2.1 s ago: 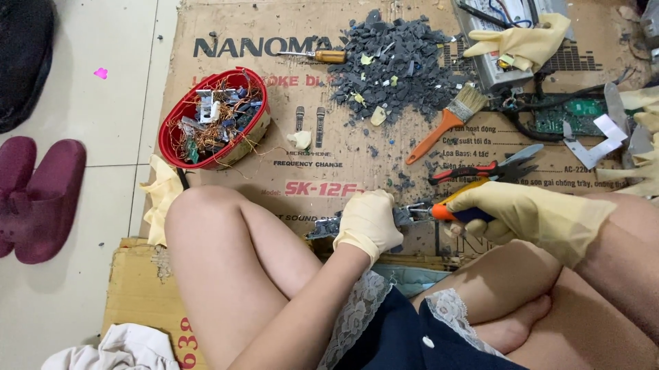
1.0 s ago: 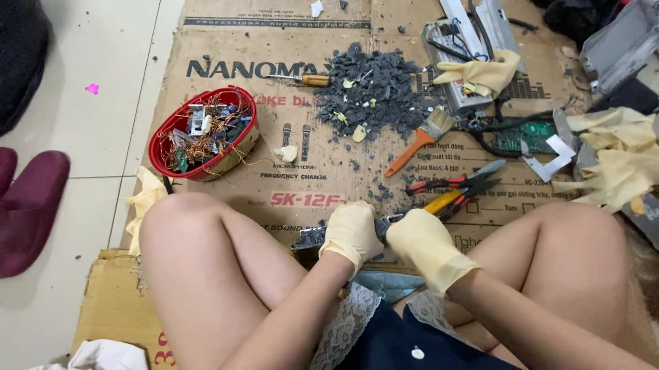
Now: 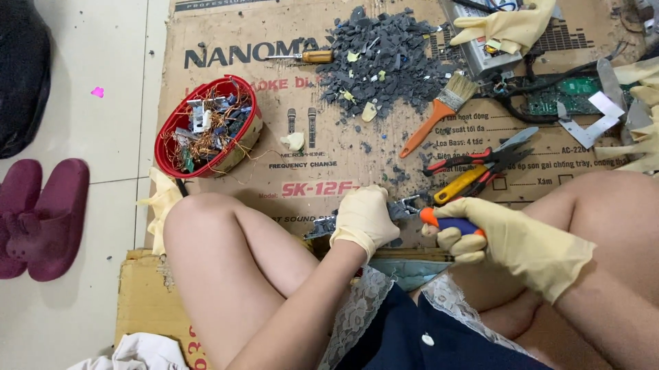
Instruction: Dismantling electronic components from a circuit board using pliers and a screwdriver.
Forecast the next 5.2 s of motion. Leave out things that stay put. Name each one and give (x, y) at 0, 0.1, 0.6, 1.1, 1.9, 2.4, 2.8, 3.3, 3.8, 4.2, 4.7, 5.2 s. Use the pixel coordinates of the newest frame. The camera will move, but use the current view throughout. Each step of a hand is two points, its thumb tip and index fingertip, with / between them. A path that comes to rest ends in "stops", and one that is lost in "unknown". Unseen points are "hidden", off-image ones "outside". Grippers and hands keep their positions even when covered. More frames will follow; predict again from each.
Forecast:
orange and blue screwdriver: (441, 221) (440, 216) (421, 233) (472, 211) (431, 202) (432, 207) (426, 210) (425, 209) (423, 209) (428, 205) (433, 200) (412, 207)
long gray-coated circuit board: (395, 210) (395, 210) (396, 212) (394, 212) (392, 213) (392, 214) (396, 220) (321, 230) (336, 227) (395, 212) (390, 212) (391, 217)
left hand: (385, 224)/(382, 212) (384, 224)/(381, 211) (389, 224)/(381, 213) (382, 226)/(380, 215) (389, 230)/(378, 213) (389, 230)/(379, 213) (392, 237)/(381, 217) (396, 220)/(381, 215) (393, 208)/(384, 208) (387, 224)/(383, 213) (384, 225)/(379, 213) (391, 232)/(379, 215)
right hand: (437, 212)/(442, 228) (435, 211)/(439, 222) (432, 210)/(422, 215) (467, 209)/(479, 228) (438, 192)/(446, 195) (440, 192)/(452, 207) (433, 185)/(440, 206) (401, 198)/(404, 218) (411, 212)/(419, 219) (437, 201)/(451, 219) (444, 191)/(453, 208) (436, 200)/(423, 179)

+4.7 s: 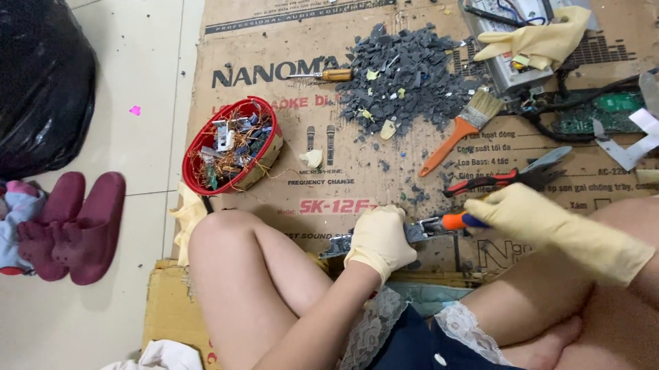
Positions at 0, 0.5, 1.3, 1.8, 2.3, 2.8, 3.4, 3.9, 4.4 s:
orange and blue screwdriver: (457, 221) (435, 226) (466, 221) (488, 217) (482, 216) (459, 223) (470, 220) (495, 204) (465, 216)
long gray-coated circuit board: (411, 232) (412, 237) (344, 245) (414, 231) (403, 229) (398, 229) (401, 229) (398, 230) (395, 228)
left hand: (404, 245)/(399, 232) (412, 252)/(400, 234) (408, 242)/(400, 228) (406, 243)/(404, 229) (399, 239)/(394, 227) (398, 238)/(394, 225) (397, 244)/(392, 227) (396, 244)/(388, 227) (395, 243)/(386, 226)
right hand: (470, 213)/(480, 231) (462, 220)/(448, 197) (424, 221)/(430, 223) (504, 203)/(514, 217) (503, 204)/(508, 212) (467, 214)/(482, 220) (485, 221)/(470, 224) (390, 236)/(422, 254) (413, 206)/(420, 203)

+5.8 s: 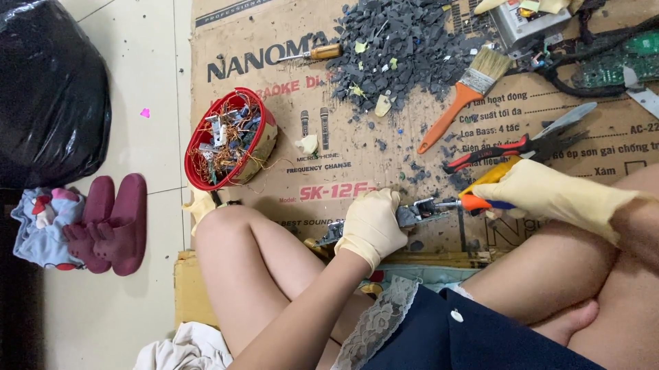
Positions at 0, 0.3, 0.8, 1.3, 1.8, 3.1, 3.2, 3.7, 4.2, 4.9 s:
orange and blue screwdriver: (476, 202) (470, 208) (466, 211) (462, 207) (476, 195) (470, 211) (469, 211) (469, 209) (465, 204) (457, 205)
right hand: (498, 199)/(478, 195) (477, 201)/(483, 205) (470, 198)/(483, 218) (545, 231)/(535, 217) (482, 199)/(505, 203) (475, 218)/(483, 209) (473, 220)/(484, 214) (474, 217)/(486, 210) (466, 205)/(480, 210) (462, 214)/(479, 202)

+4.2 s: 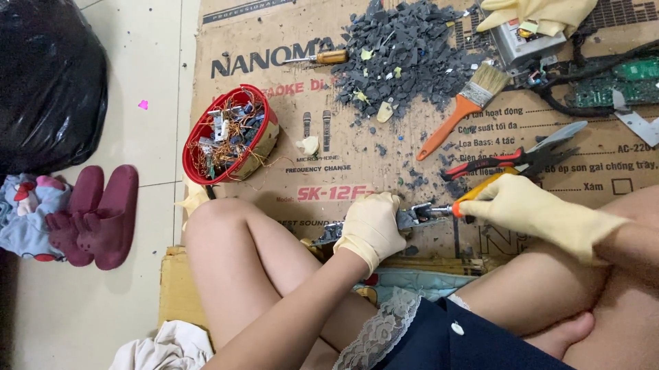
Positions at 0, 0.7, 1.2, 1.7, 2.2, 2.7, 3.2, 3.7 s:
right hand: (461, 211)/(474, 216) (457, 219)/(473, 207) (454, 202)/(461, 218) (457, 216)/(479, 213) (467, 203)/(493, 208) (460, 208)/(483, 222) (454, 216)/(473, 234) (450, 211)/(482, 226)

